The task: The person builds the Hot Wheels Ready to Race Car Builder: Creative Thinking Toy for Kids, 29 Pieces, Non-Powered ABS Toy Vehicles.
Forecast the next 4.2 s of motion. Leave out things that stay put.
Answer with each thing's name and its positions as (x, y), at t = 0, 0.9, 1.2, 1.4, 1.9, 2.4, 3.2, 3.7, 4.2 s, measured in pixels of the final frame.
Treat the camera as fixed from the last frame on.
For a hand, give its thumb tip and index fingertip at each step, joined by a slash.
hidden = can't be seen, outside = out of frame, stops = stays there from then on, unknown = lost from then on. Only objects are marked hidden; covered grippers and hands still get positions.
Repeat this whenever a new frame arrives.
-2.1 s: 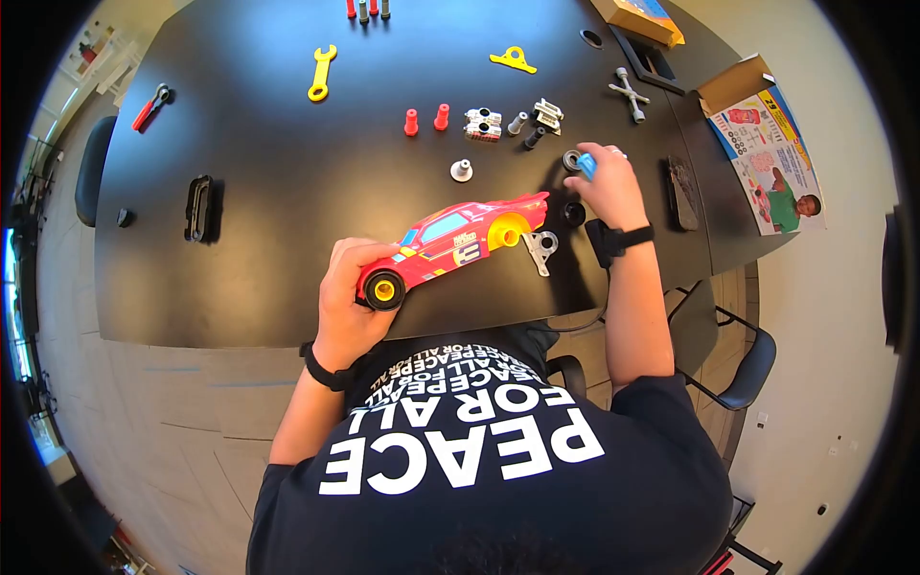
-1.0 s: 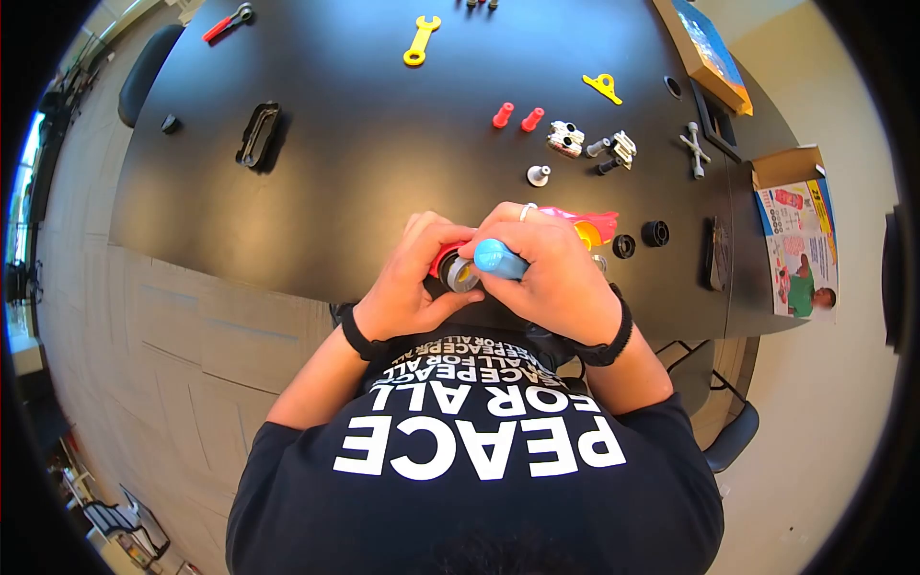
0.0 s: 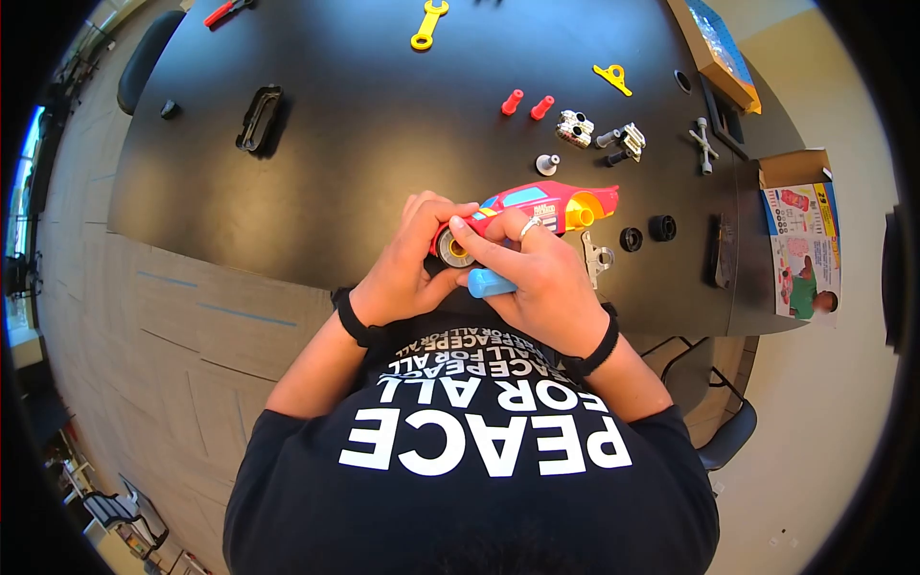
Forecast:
red and yellow toy car body: (520, 213) (516, 217) (510, 216) (512, 217) (522, 211) (508, 217) (521, 219) (510, 217) (501, 230)
blue-handled screwdriver: (492, 282) (622, 130) (680, 144) (572, 223) (511, 250) (592, 231) (499, 219) (487, 204) (484, 216)
gray bolt: (608, 138) (621, 128) (628, 123) (517, 217) (466, 226) (453, 250) hidden hidden hidden
left hand: (468, 262)/(476, 207) (457, 274)/(457, 209) (461, 281)/(457, 209) (469, 281)/(465, 209) (470, 275)/(466, 201) (476, 279)/(470, 204) (489, 265)/(475, 204) (466, 232)/(470, 175) (459, 229)/(461, 167)
right hand: (479, 276)/(457, 229) (605, 136)/(620, 127) (637, 129)/(647, 137) (533, 235)/(533, 207) (470, 249)/(459, 202) (541, 226)/(539, 210) (450, 249)/(477, 208) (465, 228)/(478, 189) (449, 235)/(462, 186)

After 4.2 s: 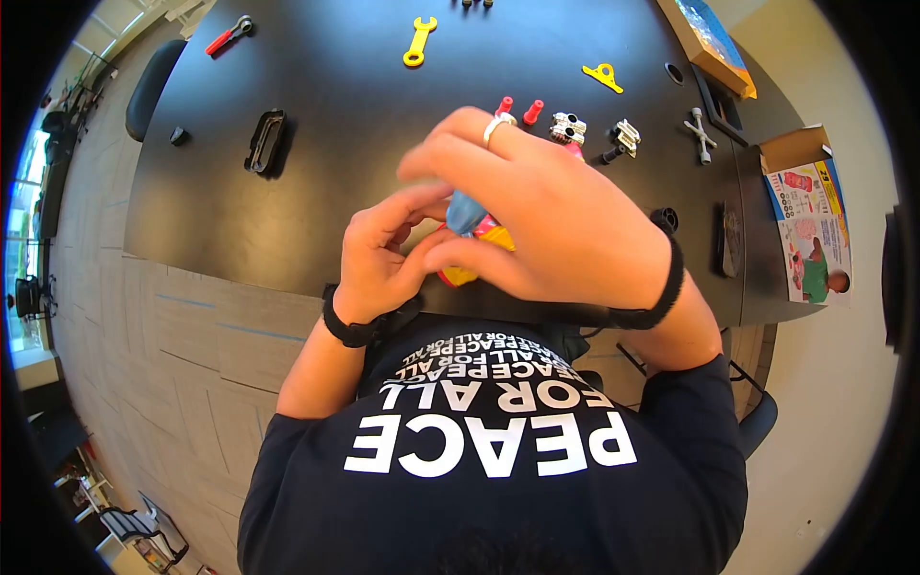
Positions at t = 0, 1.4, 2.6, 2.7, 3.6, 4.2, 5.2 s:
red and yellow toy car body: (492, 230) (492, 176) (494, 188) (493, 187) (492, 179) (485, 200) (470, 217)
blue-handled screwdriver: (464, 214) (500, 231) (481, 263) (480, 265) (516, 258) (682, 226) (586, 235)
gray hubcap ring: hidden (443, 215) hidden hidden (460, 256) (400, 236) (390, 245)
gray bolt: hidden (443, 212) hidden hidden (463, 256) (398, 235) (389, 247)
black toy wheel: (664, 220) (664, 220) (664, 220) (664, 220) (664, 220) (667, 220) (533, 215)
left hand: (452, 232)/(449, 174) (429, 236)/(434, 190) (470, 255)/(476, 242) (473, 254)/(478, 242) (463, 262)/(477, 233) (417, 254)/(428, 208) (416, 258)/(415, 211)
right hand: (433, 235)/(441, 188) (531, 201)/(519, 199) (475, 228)/(507, 210) (457, 234)/(496, 215) (550, 272)/(542, 254) (665, 242)/(670, 199) (535, 244)/(545, 196)

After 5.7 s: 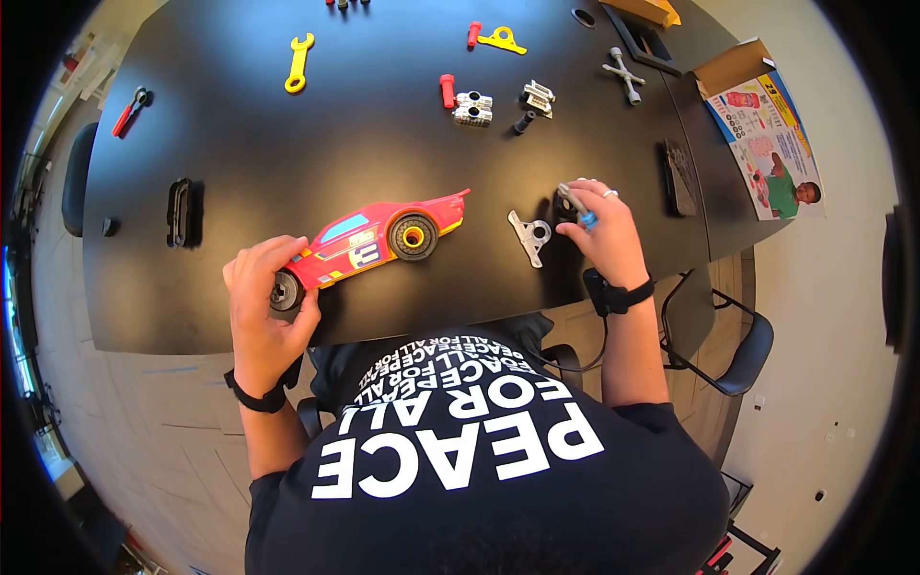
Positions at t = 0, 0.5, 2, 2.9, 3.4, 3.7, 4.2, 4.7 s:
blue-handled screwdriver: (584, 214) (594, 203) (487, 240) (460, 247) (464, 251) (601, 185) (536, 136) (460, 232)
gray hubcap ring: (283, 292) hidden (278, 311) (280, 311) (273, 309) (269, 304) stops
black toy wheel: (413, 236) (397, 239) (400, 258) (401, 251) stops
black hubcap ring: (566, 210) (555, 208) (422, 263) (409, 252) (406, 254) (411, 250) stops
black bolt: (523, 122) (523, 122) (523, 122) (523, 122) (523, 122) (523, 122) (480, 168) (408, 252)
left hand: (302, 290)/(300, 245) (314, 294)/(311, 232) (402, 281)/(356, 219) (393, 273)/(354, 216) (393, 274)/(355, 217) (397, 272)/(354, 214) (401, 269)/(350, 217) (400, 267)/(352, 224)
right hand: (562, 223)/(569, 188) (555, 207)/(553, 189) (426, 251)/(433, 233) (411, 250)/(434, 234) (419, 245)/(435, 226) (569, 170)/(582, 159) (516, 144)/(519, 111) (413, 256)/(400, 244)

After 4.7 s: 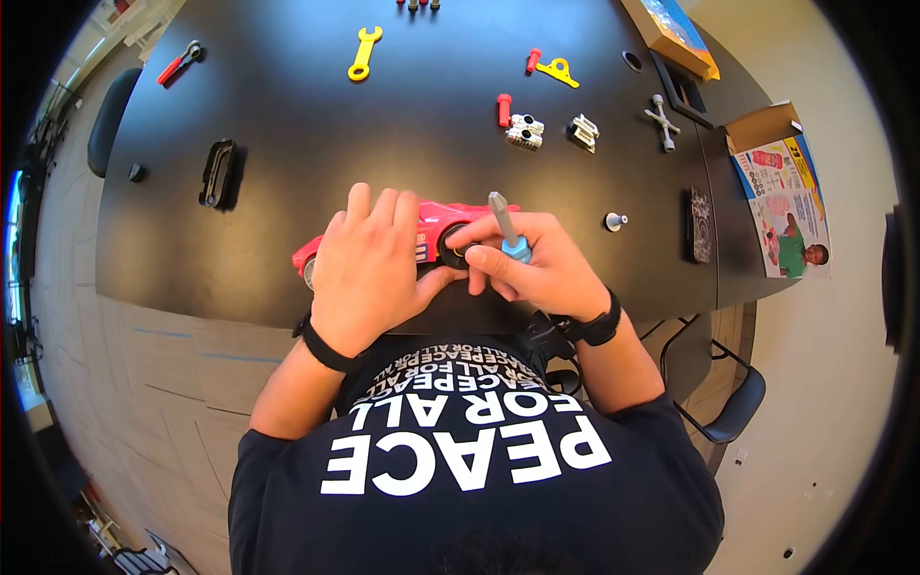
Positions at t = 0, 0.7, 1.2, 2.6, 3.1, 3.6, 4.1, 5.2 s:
blue-handled screwdriver: (513, 241) (537, 255) (496, 227) (487, 217) (488, 228) (500, 221) (481, 228) (487, 235)
gray hubcap ring: (310, 272) (311, 258) stops
black toy wheel: (454, 244) (461, 233) (459, 220) stops
black hubcap ring: (456, 247) (463, 236) (460, 221) stops
black bolt: (463, 252) (469, 237) (464, 223) (451, 227) stops
left hand: (444, 266)/(407, 216) (444, 258)/(409, 178) (445, 249)/(405, 179) (451, 248)/(404, 205) stops
right hand: (467, 255)/(454, 243) (550, 267)/(548, 246) (531, 247)/(505, 221) (495, 233)/(484, 196) (495, 254)/(499, 203) (488, 258)/(487, 221) (496, 256)/(474, 205) (509, 256)/(503, 212)

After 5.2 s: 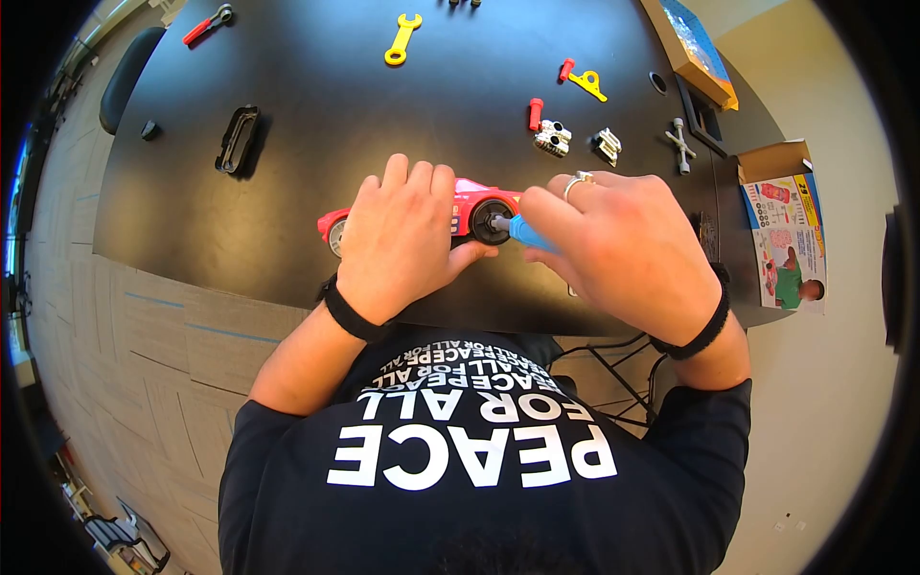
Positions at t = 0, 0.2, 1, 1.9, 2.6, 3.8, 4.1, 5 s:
red and yellow toy car body: (454, 213) (455, 212) (420, 148) (416, 185) (426, 207) (413, 190) (419, 193) (426, 198)
blue-handled screwdriver: (526, 231) (533, 231) (608, 268) (523, 274) (650, 250) (521, 271) (498, 267) (632, 240)
gray hubcap ring: (336, 234) (337, 237) (497, 245) (528, 215) (507, 230) (507, 221) (508, 224) (510, 232)
gray bolt: hidden hidden hidden (531, 214) (510, 229) hidden hidden (513, 231)
black toy wheel: (490, 220) (491, 225) (479, 140) (422, 110) (422, 131) (419, 121) (433, 129) (434, 129)
silver bumper bracket: hidden hidden (576, 266) (494, 276) (478, 292) (474, 282) (470, 284) (475, 279)
left hand: (473, 245)/(439, 190) (469, 244)/(439, 191) (425, 189)/(402, 138) (424, 198)/(394, 163) (408, 194)/(413, 176) (430, 212)/(398, 166) (436, 212)/(407, 168) (433, 211)/(411, 174)
right hand: (543, 255)/(546, 211) (554, 245)/(559, 222) (586, 259)/(603, 244) (483, 278)/(505, 257) (615, 228)/(623, 231) (484, 268)/(497, 258) (485, 258)/(488, 246) (609, 238)/(613, 219)

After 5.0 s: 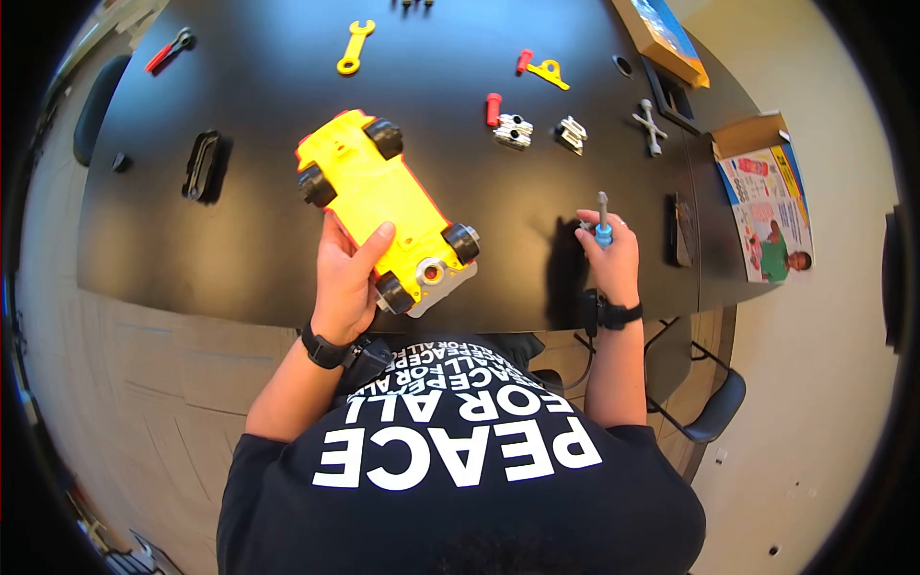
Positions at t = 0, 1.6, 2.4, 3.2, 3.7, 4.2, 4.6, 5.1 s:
red and yellow toy car body: (382, 208) (386, 210) hidden (381, 208) (366, 197) (422, 179) (430, 219) (434, 232)
blue-handled screwdriver: (604, 229) (476, 276) (481, 279) (481, 278) (507, 248) (608, 202) (591, 175) (523, 143)
silver wide-head screw: (586, 227) (434, 278) (429, 276) (431, 272) (434, 257) hidden hidden hidden
right hand: (579, 229)/(582, 209) (508, 287)/(489, 269) (473, 302)/(474, 237) (482, 303)/(478, 251) (532, 255)/(519, 232) (609, 200)/(595, 190) (566, 169)/(567, 172) (512, 144)/(504, 112)

